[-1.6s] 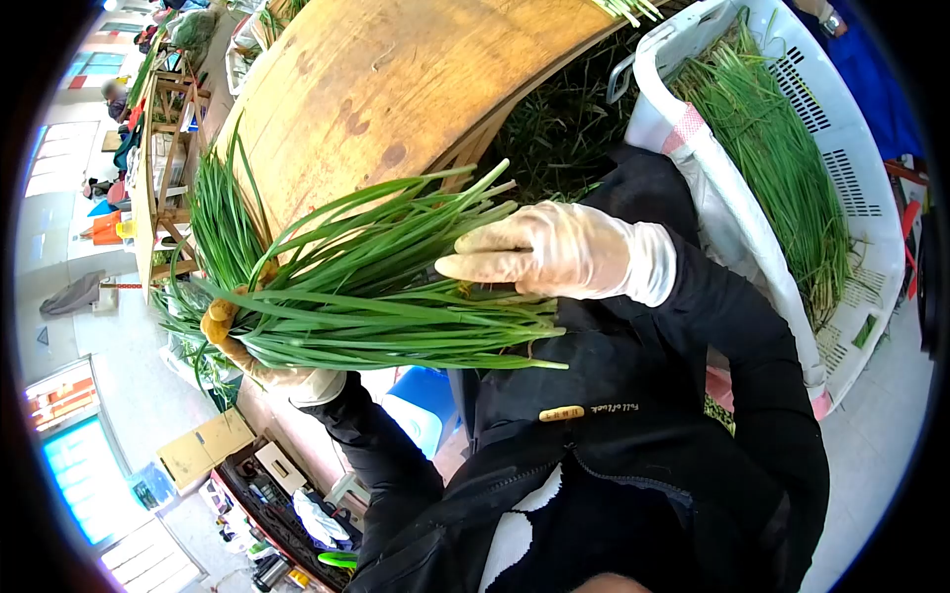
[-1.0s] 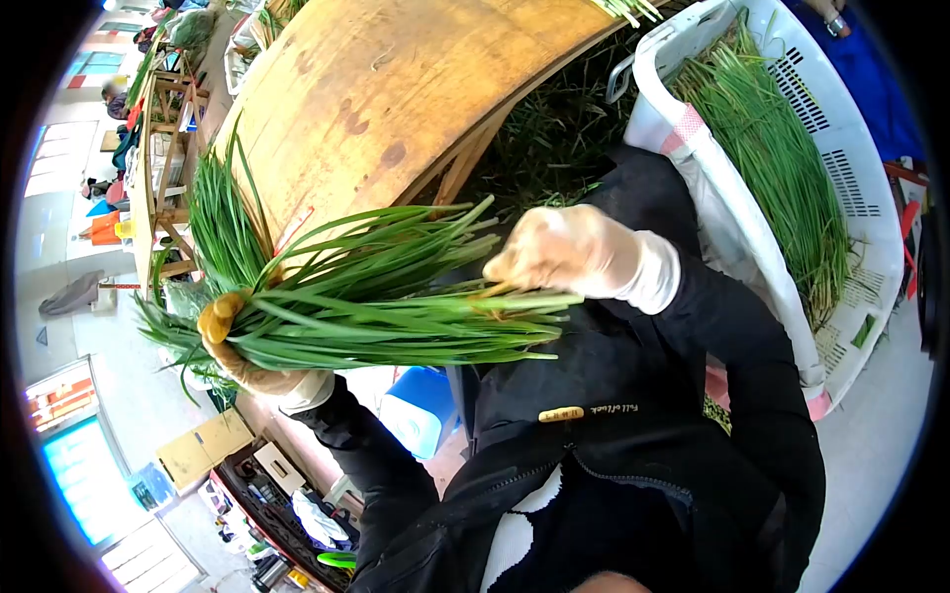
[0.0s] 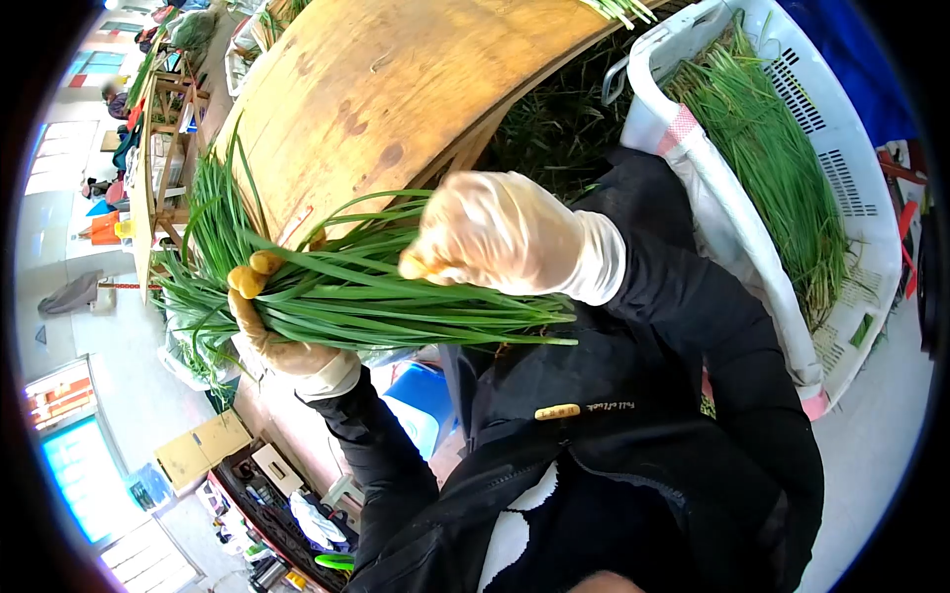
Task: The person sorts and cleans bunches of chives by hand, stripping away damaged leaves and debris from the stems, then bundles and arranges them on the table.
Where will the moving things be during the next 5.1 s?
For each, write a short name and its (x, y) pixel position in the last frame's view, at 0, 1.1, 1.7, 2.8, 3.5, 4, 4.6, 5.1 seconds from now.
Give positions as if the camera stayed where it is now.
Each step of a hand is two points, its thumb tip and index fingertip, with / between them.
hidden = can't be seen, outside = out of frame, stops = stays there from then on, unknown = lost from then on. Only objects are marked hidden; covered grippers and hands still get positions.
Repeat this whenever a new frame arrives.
large bunch of chives: (356, 289) (353, 293) (357, 291) (351, 290) (669, 141) (686, 163) (677, 181) (684, 183)
left hand: (237, 301)/(249, 274) (208, 341)/(207, 306) (221, 342)/(218, 308) (221, 313)/(226, 278) (555, 238)/(525, 183) (576, 266)/(569, 228) (570, 264)/(539, 224) (553, 256)/(553, 252)
right hand: (438, 264)/(428, 255) (563, 162)/(552, 162) (511, 274)/(503, 269) (537, 186)/(500, 132) (749, 58)/(717, 1) (785, 110)/(775, 58) (779, 131)/(776, 87) (778, 149)/(784, 79)

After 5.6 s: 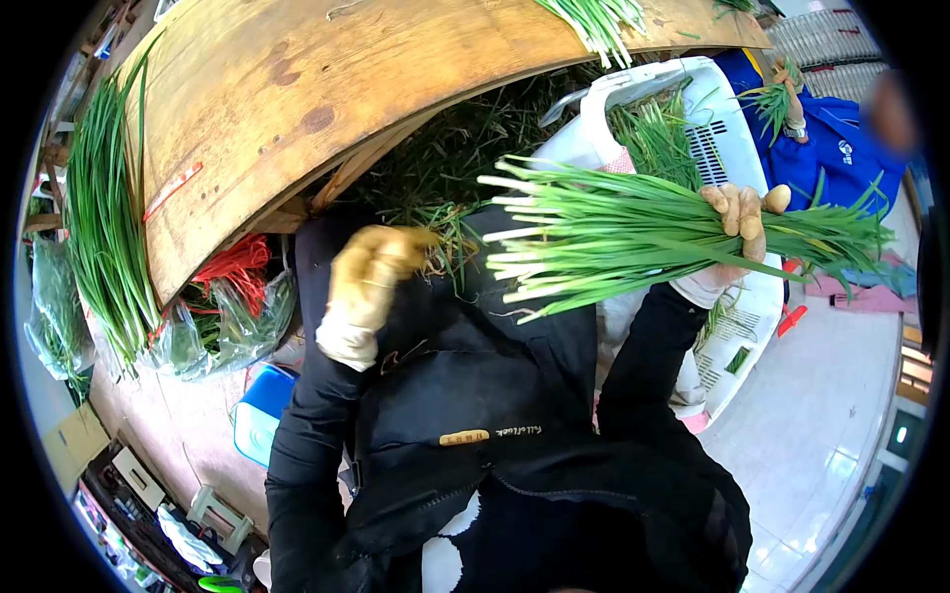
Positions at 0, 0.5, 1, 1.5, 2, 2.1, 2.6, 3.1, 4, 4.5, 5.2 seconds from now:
large bunch of chives: (668, 230) (654, 228) (396, 9) (331, 10) (324, 6) (335, 7) (335, 7) (335, 7) (355, 7) (340, 20) (340, 20)
yellowed chive leaf: hidden hidden hidden (240, 24) (240, 24) (240, 24) outside (416, 197) (423, 321) stops
thin green chive leaf: hidden hidden hidden hidden hidden hidden hidden hidden hidden (470, 351) (445, 303)
left hand: (402, 245)/(406, 242) (504, 276)/(512, 281) (405, 313)/(424, 317) (377, 85)/(280, 29) (303, 137)/(259, 83) (286, 133)/(248, 81) (356, 118)/(361, 69) (367, 106)/(382, 83) (359, 109)/(373, 44) (352, 101)/(366, 42) (308, 118)/(331, 50)
right hand: (757, 222)/(781, 198) (739, 228)/(771, 177) outside (437, 76)/outside (353, 109)/(390, 105) (372, 85)/(403, 94) (479, 102)/(455, 113) (529, 285)/(519, 287) (449, 116)/(459, 104) (551, 331)/(543, 315) (411, 141)/(408, 157)

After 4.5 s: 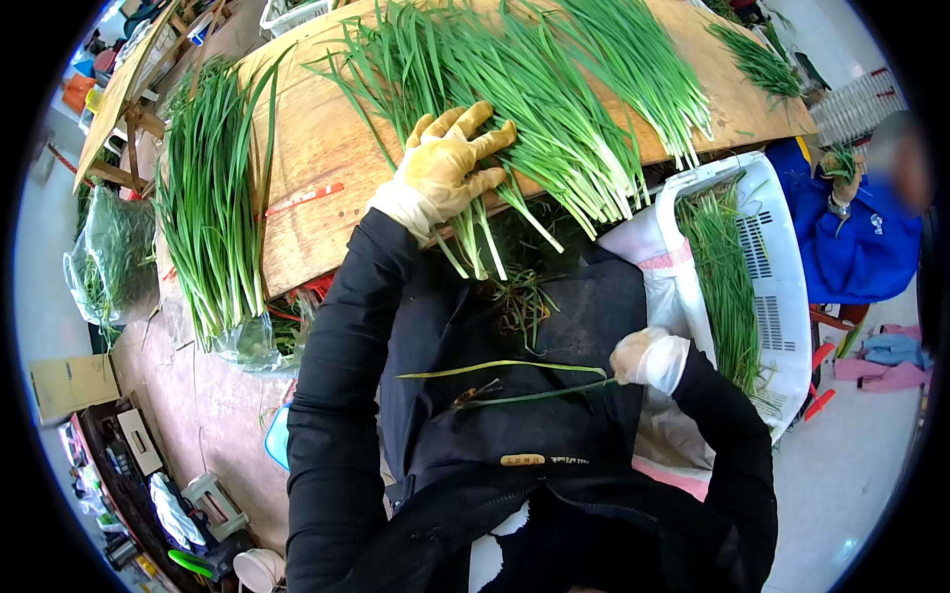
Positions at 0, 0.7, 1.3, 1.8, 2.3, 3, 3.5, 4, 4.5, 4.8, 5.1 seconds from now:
large bunch of chives: (490, 96) (490, 96) (490, 96) (490, 96) (473, 113) (453, 143) (450, 142) (424, 155) (418, 167) (395, 182) (410, 179)
small bunch of chives: hidden hidden hidden hidden hidden (555, 122) (555, 122) (546, 111) (535, 118) (535, 99) (531, 99)
thin green chive leaf: (542, 394) (548, 346) stops
left hand: (493, 172)/(510, 127) (456, 177)/(488, 129) (488, 180)/(488, 120) (480, 170)/(477, 106) (451, 245)/(466, 240) (470, 247)/(478, 241) (469, 243)/(489, 231) (462, 237)/(510, 228) (451, 255)/(479, 238) (414, 258)/(466, 248) (480, 267)/(500, 248)
right hand: (612, 384)/(606, 371) (541, 217)/(534, 229) (487, 229)/(489, 208) (640, 340)/(630, 328) (512, 236)/(526, 231) (522, 263)/(526, 265) (501, 296)/(518, 304) (550, 193)/(554, 172) (490, 282)/(489, 256) (546, 186)/(546, 140) (587, 160)/(582, 136)

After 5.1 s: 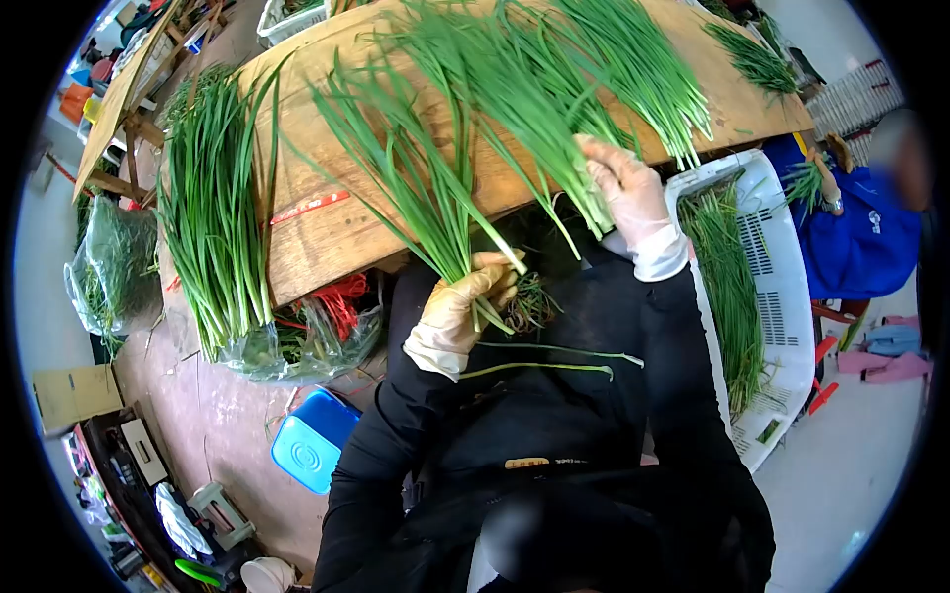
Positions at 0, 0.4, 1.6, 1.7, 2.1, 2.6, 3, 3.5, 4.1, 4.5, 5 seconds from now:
large bunch of chives: (416, 185) (418, 178) (448, 183) (451, 178) (434, 169) (448, 181) (448, 180) (432, 188) (434, 194) stops
small bunch of chives: (534, 104) (551, 121) (551, 121) (551, 121) (572, 116) (560, 128) stops
left hand: (489, 272)/(508, 252) (488, 264)/(497, 229) (508, 255)/(521, 234) (509, 256)/(519, 238) (497, 252)/(511, 233) (510, 249)/(521, 235) (517, 257)/(516, 238) (497, 260)/(516, 232) (513, 270)/(519, 237) (514, 273)/(517, 246) (505, 271)/(514, 253)
right hand: (591, 164)/(586, 140) (542, 252)/(571, 240) (539, 308)/(537, 281) (569, 272)/(580, 258) (601, 206)/(609, 202) (555, 346)/(550, 342) (584, 322)/(590, 299) (576, 231)/(566, 262) (529, 284)/(534, 284) (549, 267)/(540, 273) (532, 277)/(534, 272)

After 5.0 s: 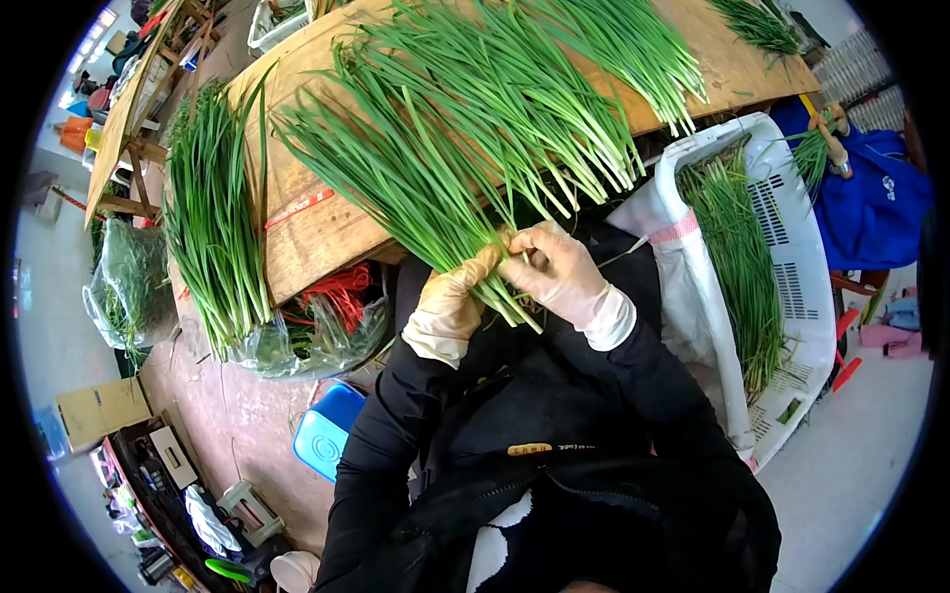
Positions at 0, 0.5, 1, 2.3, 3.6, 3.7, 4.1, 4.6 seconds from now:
large bunch of chives: (408, 190) (390, 183) (387, 169) (417, 159) (438, 161) (439, 161) (436, 157) (423, 162)
left hand: (484, 255)/(497, 235) (480, 231)/(493, 216) (470, 227)/(473, 203) (481, 231)/(487, 212) (496, 242)/(503, 215) (503, 241)/(508, 208) (504, 244)/(508, 213) (494, 233)/(495, 208)
right hand: (514, 258)/(516, 253) (575, 241)/(556, 247) (594, 336)/(574, 318) (500, 278)/(517, 272) (555, 251)/(548, 311) (543, 265)/(540, 322) (517, 262)/(530, 269) (580, 304)/(576, 301)

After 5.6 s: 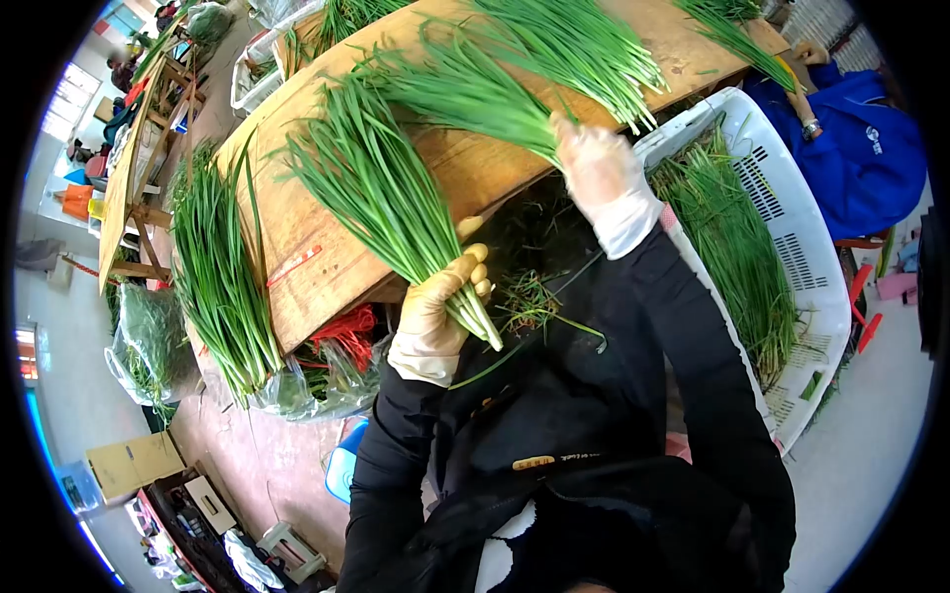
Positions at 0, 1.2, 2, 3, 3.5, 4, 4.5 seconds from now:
large bunch of chives: (386, 193) (380, 207) (390, 203) (389, 199) (378, 205) (429, 231) (248, 28)
small bunch of chives: (482, 96) (514, 114) (514, 114) (514, 114) (514, 114) (514, 114) hidden
left hand: (463, 270)/(471, 226) (461, 267)/(462, 243) (457, 283)/(465, 269) (466, 270)/(468, 238) (461, 294)/(465, 240) (539, 373)/(538, 339) (374, 131)/(336, 74)
right hand: (563, 151)/(554, 106) (515, 239)/(508, 239) (479, 265)/(496, 251) (506, 287)/(509, 279) (602, 324)/(609, 305) (437, 333)/(398, 288) (186, 175)/(196, 33)

